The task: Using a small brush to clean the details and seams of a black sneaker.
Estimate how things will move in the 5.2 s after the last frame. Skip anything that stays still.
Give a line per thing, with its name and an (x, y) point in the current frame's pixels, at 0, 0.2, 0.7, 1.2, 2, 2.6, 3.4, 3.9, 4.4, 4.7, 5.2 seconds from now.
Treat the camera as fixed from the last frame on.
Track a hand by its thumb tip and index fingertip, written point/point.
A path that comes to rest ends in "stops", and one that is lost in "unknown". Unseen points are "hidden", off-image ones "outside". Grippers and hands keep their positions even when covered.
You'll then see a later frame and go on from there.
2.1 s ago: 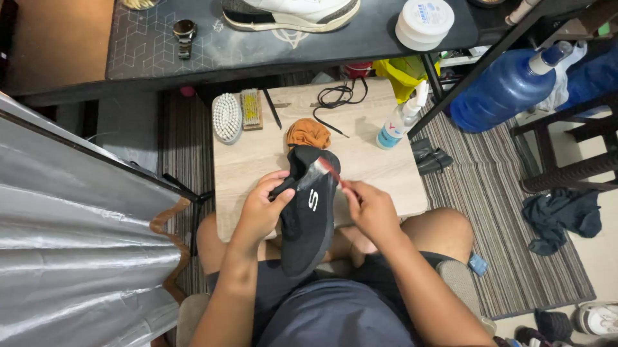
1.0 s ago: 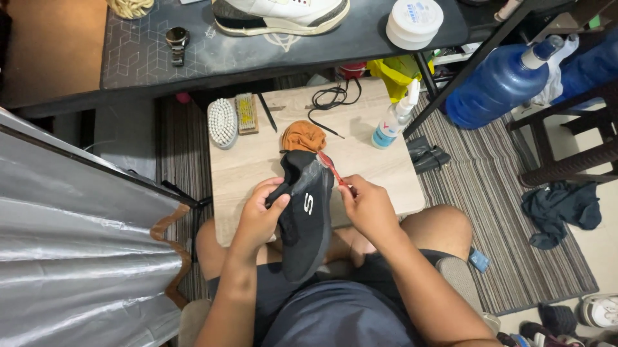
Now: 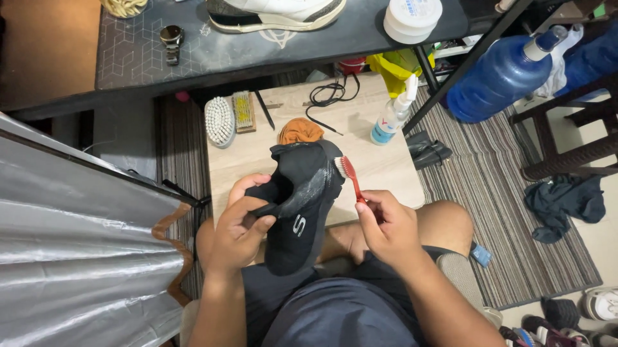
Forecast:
red toothbrush: (357, 191) (350, 190) (325, 172) (322, 168) (324, 181) (317, 175) (313, 184) (308, 190) (311, 176) (302, 199) (300, 195)
left hand: (274, 215)/(273, 213) (277, 213)/(275, 214) (288, 197)/(285, 201) (282, 190)/(280, 196) (282, 189)/(278, 196) (283, 190)/(280, 197) (286, 190)/(282, 197) (283, 191)/(280, 198) (280, 190)/(278, 198) stops
right hand: (361, 205)/(360, 194) (353, 204)/(351, 196) (328, 185)/(327, 168) (325, 178)/(323, 163) (327, 191)/(322, 178) (320, 186)/(316, 172) (315, 202)/(313, 184) (311, 213)/(308, 189) (318, 195)/(311, 178) (312, 214)/(300, 199) (309, 211)/(297, 197)

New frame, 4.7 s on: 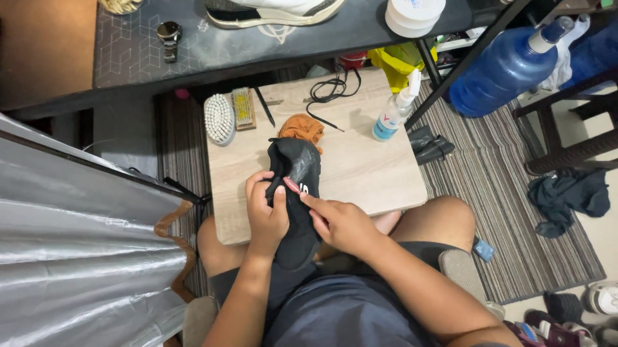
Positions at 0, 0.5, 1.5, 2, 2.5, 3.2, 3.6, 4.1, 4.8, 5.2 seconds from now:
black sneaker with white S logo: (296, 202) (296, 202) (288, 205) (283, 210) (288, 209) (281, 206) stops
red toothbrush: (303, 195) (302, 191) (322, 177) (331, 176) (325, 171) (327, 167) (319, 172) (325, 172) (345, 167) (338, 169)
left hand: (279, 186)/(278, 194) (279, 186)/(279, 193) (266, 188)/(265, 193) (272, 185)/(270, 181) (272, 189)/(270, 183) (273, 182)/(266, 179) stops
right hand: (314, 210)/(302, 195) (311, 207)/(299, 193) (329, 187)/(318, 173) (336, 171)/(344, 183) (333, 155)/(341, 171) (336, 153)/(343, 169) (330, 157)/(338, 174) (335, 158)/(341, 175) (354, 154)/(355, 172) (345, 156)/(348, 174)

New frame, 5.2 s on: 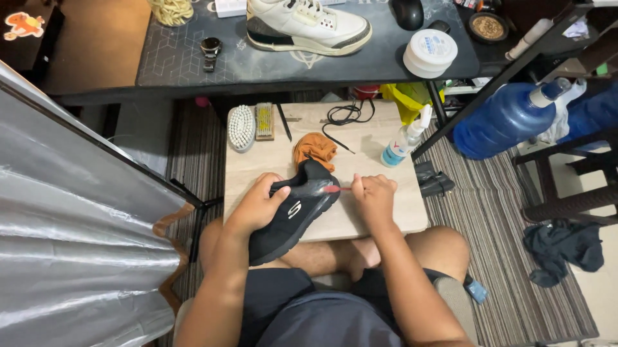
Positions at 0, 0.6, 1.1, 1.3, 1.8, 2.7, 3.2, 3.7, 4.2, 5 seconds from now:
red toothbrush: (348, 188) (353, 183) (337, 186) (352, 182) (327, 179) (343, 180) (327, 182) (330, 183) (354, 182) (355, 180)
right hand: (356, 176)/(357, 194) (362, 173)/(362, 189) (349, 173)/(352, 190) (361, 173)/(365, 189) (340, 168)/(343, 183) (353, 170)/(355, 185) (339, 167)/(343, 185) (342, 171)/(347, 187) (364, 170)/(368, 187) (364, 170)/(368, 187)

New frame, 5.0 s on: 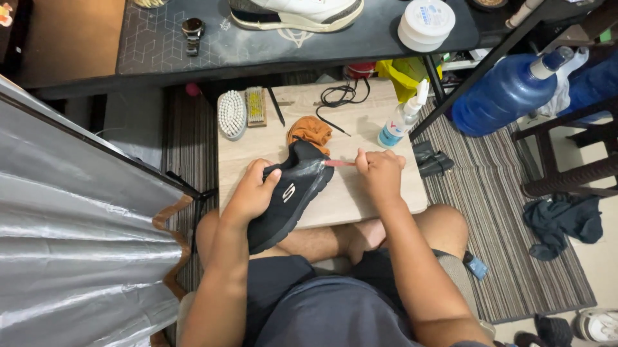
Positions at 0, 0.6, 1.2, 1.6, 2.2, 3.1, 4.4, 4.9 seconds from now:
red toothbrush: (351, 164) (318, 172) (316, 174) (344, 165) (334, 165) (329, 173) (330, 180) (333, 174)
right hand: (359, 152)/(364, 170) (329, 158)/(338, 173) (325, 160)/(334, 175) (353, 152)/(361, 168) (345, 153)/(353, 168) (341, 160)/(348, 177) (342, 168)/(348, 184) (344, 162)/(351, 178)

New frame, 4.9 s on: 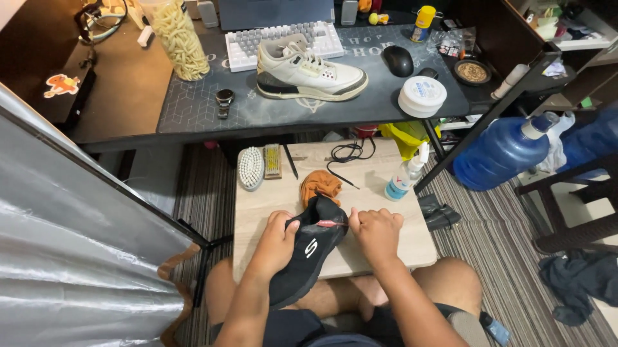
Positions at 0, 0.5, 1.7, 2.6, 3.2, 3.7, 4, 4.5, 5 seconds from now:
black sneaker with white S logo: (307, 251) (307, 248) (305, 246) (301, 242) stops
red toothbrush: (343, 224) (350, 220) (323, 238) (320, 234) (316, 232) (347, 222) (319, 231) (349, 220) (312, 235)
right hand: (353, 213)/(360, 228) (359, 211)/(369, 227) (330, 244)/(335, 254) (325, 243)/(333, 252) (320, 244)/(328, 251) (350, 232)/(357, 241) (323, 240)/(331, 250) (352, 229)/(358, 238) (316, 244)/(325, 256)

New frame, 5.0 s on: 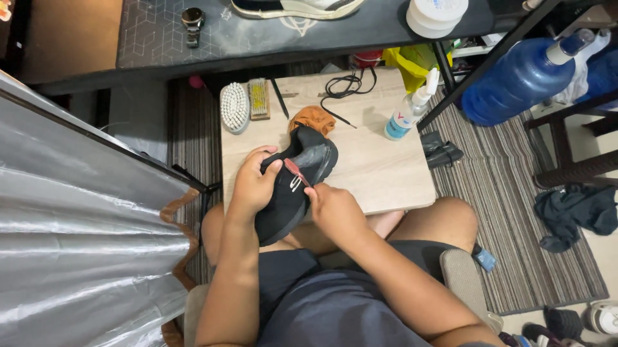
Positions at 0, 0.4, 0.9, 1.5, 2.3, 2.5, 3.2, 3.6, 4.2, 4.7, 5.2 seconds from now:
red toothbrush: (304, 180) (310, 168) (303, 172) (305, 172) (322, 172) (331, 166) (331, 165) (326, 168) (327, 166) (341, 157) (328, 164)
right hand: (309, 189)/(319, 201) (314, 176)/(325, 188) (306, 183)/(320, 194) (310, 181)/(323, 194) (328, 182)/(336, 192) (335, 176)/(344, 185) (334, 175)/(342, 184) (329, 178)/(337, 189) (329, 174)/(337, 186) (343, 166)/(349, 178) (332, 174)/(339, 183)

